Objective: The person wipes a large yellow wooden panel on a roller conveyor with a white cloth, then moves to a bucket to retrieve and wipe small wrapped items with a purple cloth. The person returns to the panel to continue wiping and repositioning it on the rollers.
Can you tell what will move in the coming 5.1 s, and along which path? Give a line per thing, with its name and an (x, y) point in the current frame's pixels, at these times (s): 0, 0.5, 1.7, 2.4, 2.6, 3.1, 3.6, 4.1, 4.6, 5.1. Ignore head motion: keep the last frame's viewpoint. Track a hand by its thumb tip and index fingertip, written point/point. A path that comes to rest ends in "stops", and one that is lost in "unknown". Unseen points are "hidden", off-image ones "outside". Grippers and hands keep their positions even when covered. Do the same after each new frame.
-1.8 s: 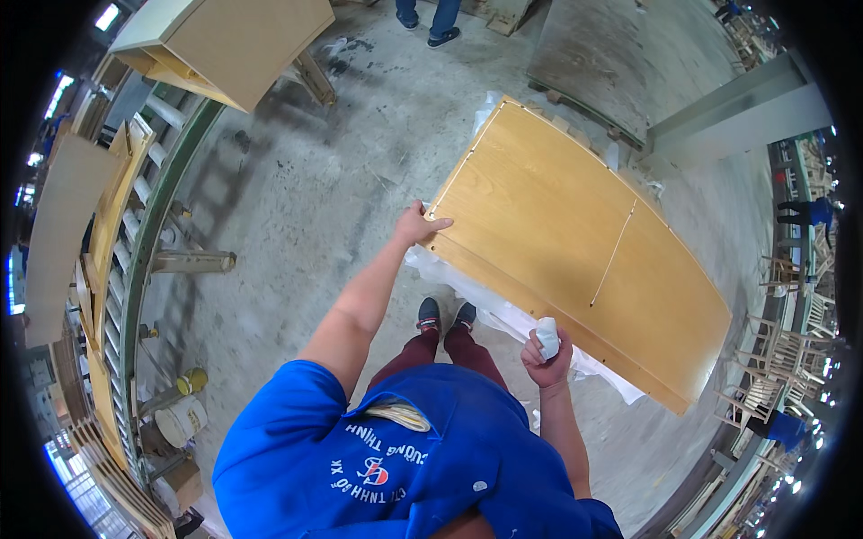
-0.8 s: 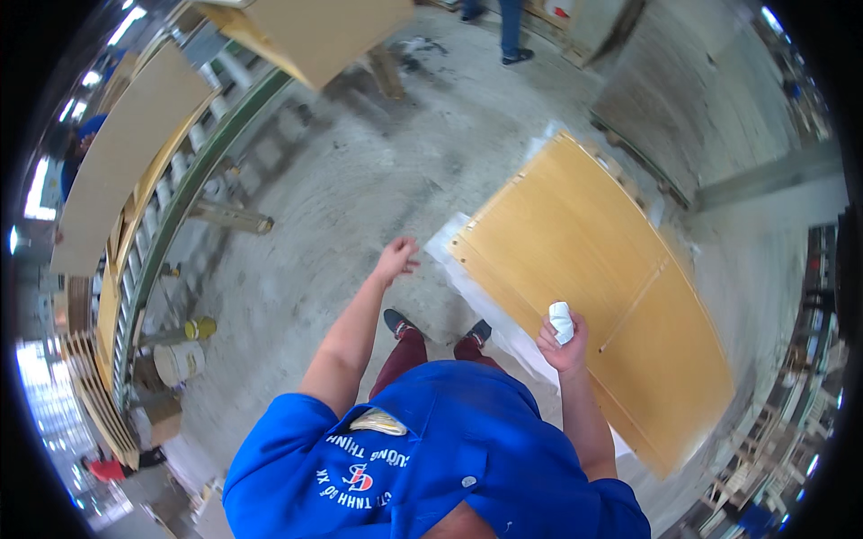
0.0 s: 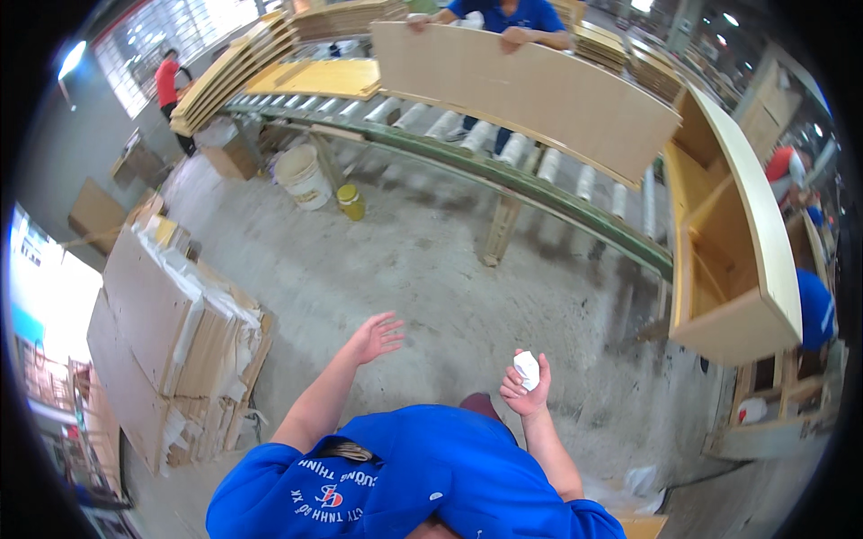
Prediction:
small white glue pouch: (527, 369) (484, 232) (447, 165) (438, 128) (422, 123) (382, 114) (373, 95) (344, 113) (286, 149) (262, 149)
left hand: (384, 314)/(397, 313) (323, 189)/(371, 171) (390, 149)/(384, 165) (342, 138)/(373, 141) (334, 117)/(361, 115) (349, 113)/(350, 120) (338, 101)/(341, 106) (275, 185)/(273, 192) (277, 146)/(280, 155) (262, 145)/(265, 150)
right hand: (543, 355)/(520, 350) (490, 217)/(470, 216) (459, 159)/(443, 155) (445, 122)/(428, 122) (427, 120)/(410, 120) (387, 110)/(374, 110) (379, 91)/(369, 89) (343, 111)/(336, 112) (287, 146)/(280, 152) (268, 140)/(267, 146)

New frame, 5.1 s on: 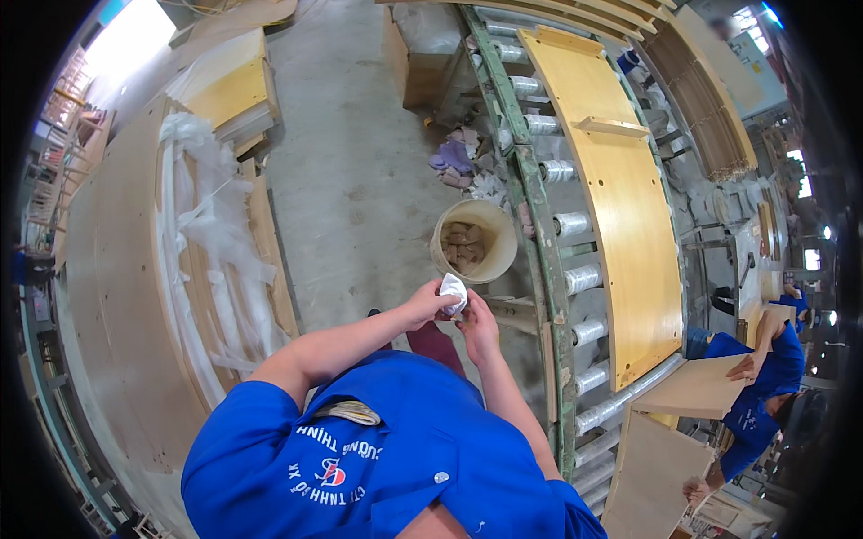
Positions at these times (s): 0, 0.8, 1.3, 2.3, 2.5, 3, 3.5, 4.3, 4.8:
small white glue pouch: (453, 292) (504, 181) (498, 151) (506, 180) (491, 199) (548, 262) (587, 370) (637, 368) (669, 322)
large yellow wooden panel with cleats: (623, 195) (623, 195) (623, 195) (623, 195) (623, 195) (623, 195) (625, 216) (612, 197) (611, 194)
left hand: (460, 296)/(457, 284) (517, 186)/(509, 180) (509, 168)/(503, 157) (505, 180)/(500, 177) (490, 193)/(487, 189) (556, 252)/(560, 250) (631, 288)/(642, 284) (618, 250)/(630, 239) (615, 247)/(628, 236)
right hand: (477, 300)/(465, 290) (556, 301)/(546, 296) (519, 302)/(513, 301) (482, 281)/(477, 280) (486, 270)/(477, 265) (562, 268)/(552, 240) (587, 383)/(594, 366) (642, 374)/(642, 369) (673, 323)/(671, 327)

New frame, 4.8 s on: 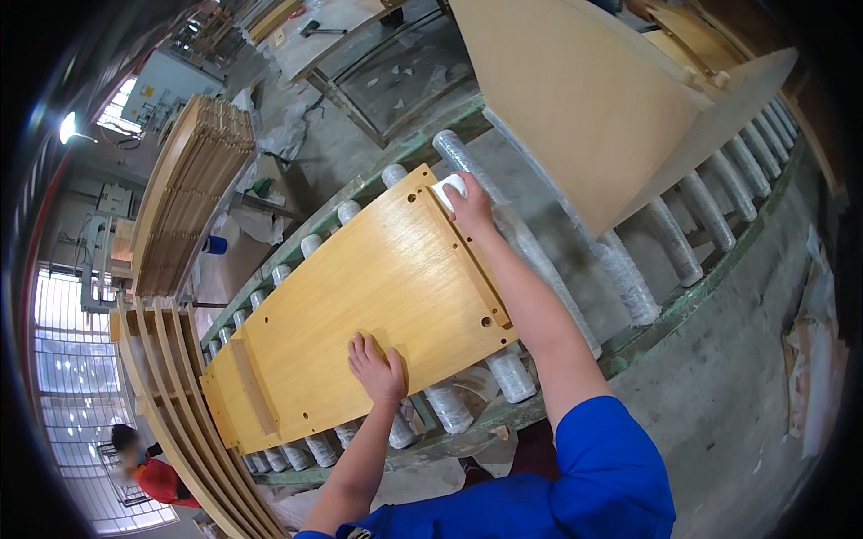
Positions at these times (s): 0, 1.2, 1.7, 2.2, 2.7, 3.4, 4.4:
small white glue pouch: (450, 189) (502, 280) (542, 294) (453, 157) (440, 155) (472, 202) (521, 274)
large yellow wooden panel with cleats: (340, 306) (341, 302) (338, 317) (353, 327) (351, 327) stops
right hand: (448, 184)/(455, 175) (497, 282)/(507, 279) (545, 284)/(533, 274) (438, 155)/(449, 146) (425, 157)/(438, 148) (459, 204)/(471, 196) (508, 276)/(522, 268)

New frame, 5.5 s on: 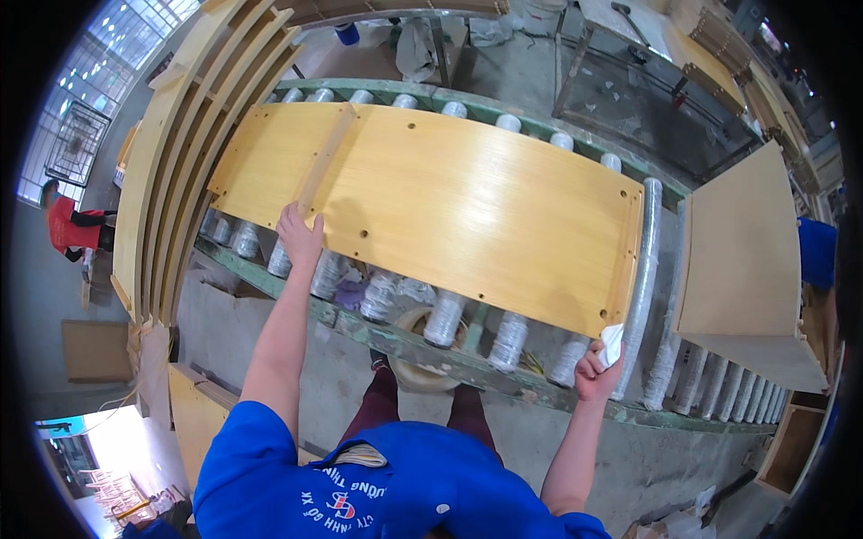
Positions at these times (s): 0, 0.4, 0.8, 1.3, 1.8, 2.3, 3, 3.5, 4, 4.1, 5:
small white glue pouch: (611, 344) (489, 328) (412, 187) (407, 143) (378, 218) (389, 256) (419, 140) (418, 151) (395, 219) (392, 233) (385, 275)
large yellow wooden panel with cleats: (425, 195) (419, 198) (451, 209) (460, 209) (456, 209) (454, 207) (455, 207) (455, 208) (451, 208) stops
left hand: (320, 213)/(303, 206) (326, 227)/(316, 227) (331, 223)/(327, 205) stops
right hand: (622, 343)/(610, 326) (509, 323)/(486, 309) (422, 181)/(424, 179) (398, 139)/(411, 141) (373, 214)/(383, 217) (394, 250)/(400, 245) (409, 133)/(426, 135) (405, 146)/(422, 148) (386, 212)/(400, 214) (383, 227)/(397, 229) (381, 268)/(386, 257)

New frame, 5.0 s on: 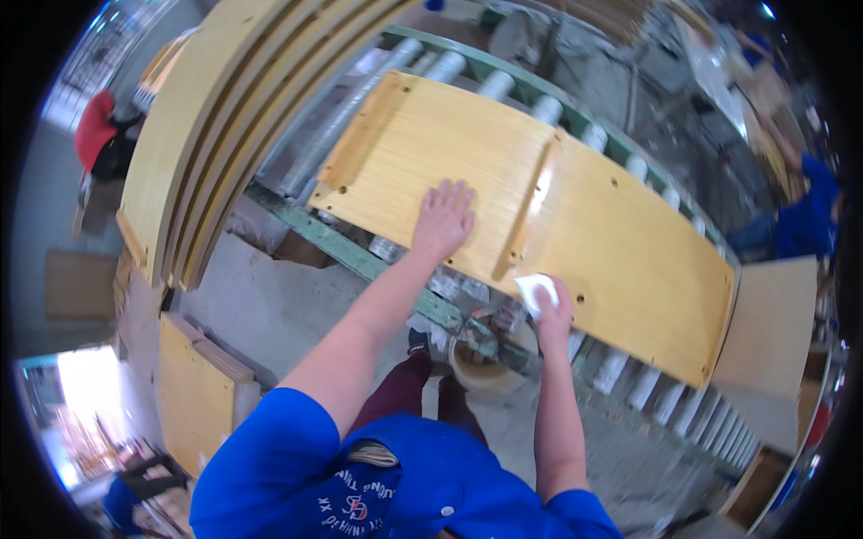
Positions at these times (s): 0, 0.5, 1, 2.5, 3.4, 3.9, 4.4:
small white glue pouch: (537, 292) (409, 145) (331, 161) (393, 69) (361, 114) (351, 125) (324, 172)
large yellow wooden panel with cleats: (600, 243) (599, 223) (605, 245) (612, 243) (618, 250) (617, 253) (614, 243)
left hand: (468, 213)/(465, 188) (472, 225)/(468, 198) (472, 221)/(471, 196) (473, 218)/(476, 202) stops
right hand: (537, 286)/(537, 273) (404, 134)/(400, 131) (321, 162)/(331, 157) (384, 72)/(395, 62) (349, 116)/(362, 108) (341, 127)/(353, 121) (317, 174)/(324, 169)

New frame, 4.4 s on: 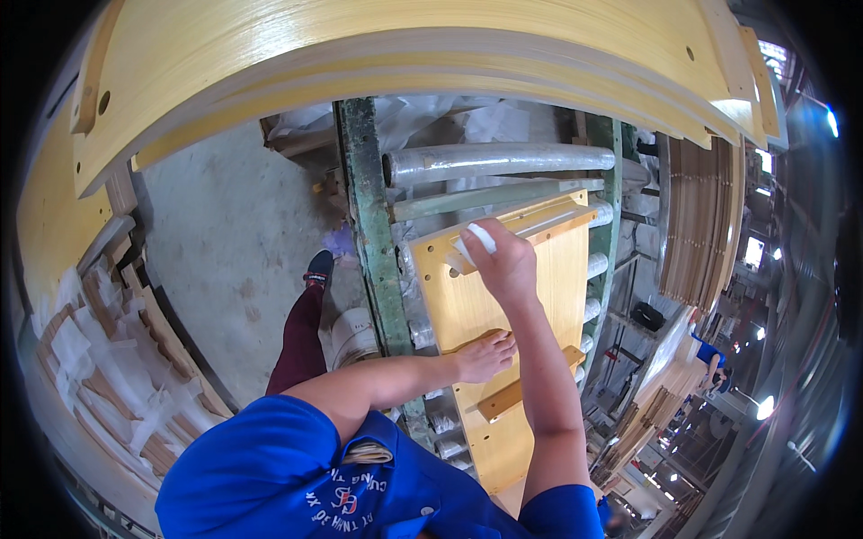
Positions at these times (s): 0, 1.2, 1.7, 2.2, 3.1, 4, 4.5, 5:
small white glue pouch: (476, 241) (445, 279) (443, 292) (442, 325) (460, 397) (468, 451) (468, 457) (475, 477)
left hand: (499, 367)/(510, 355) (426, 414)/(440, 409) (300, 343)/(298, 338) (282, 333)/(281, 326) (309, 357)/(305, 350) (458, 449)/(459, 442) (499, 422)/(519, 406) (495, 418)/(517, 399)
right hand: (469, 235)/(476, 230) (446, 277)/(454, 266) (443, 288)/(448, 282) (444, 322)/(448, 315) (462, 397)/(463, 392) (473, 451)/(472, 447) (474, 457)/(473, 454) (480, 478)/(478, 476)

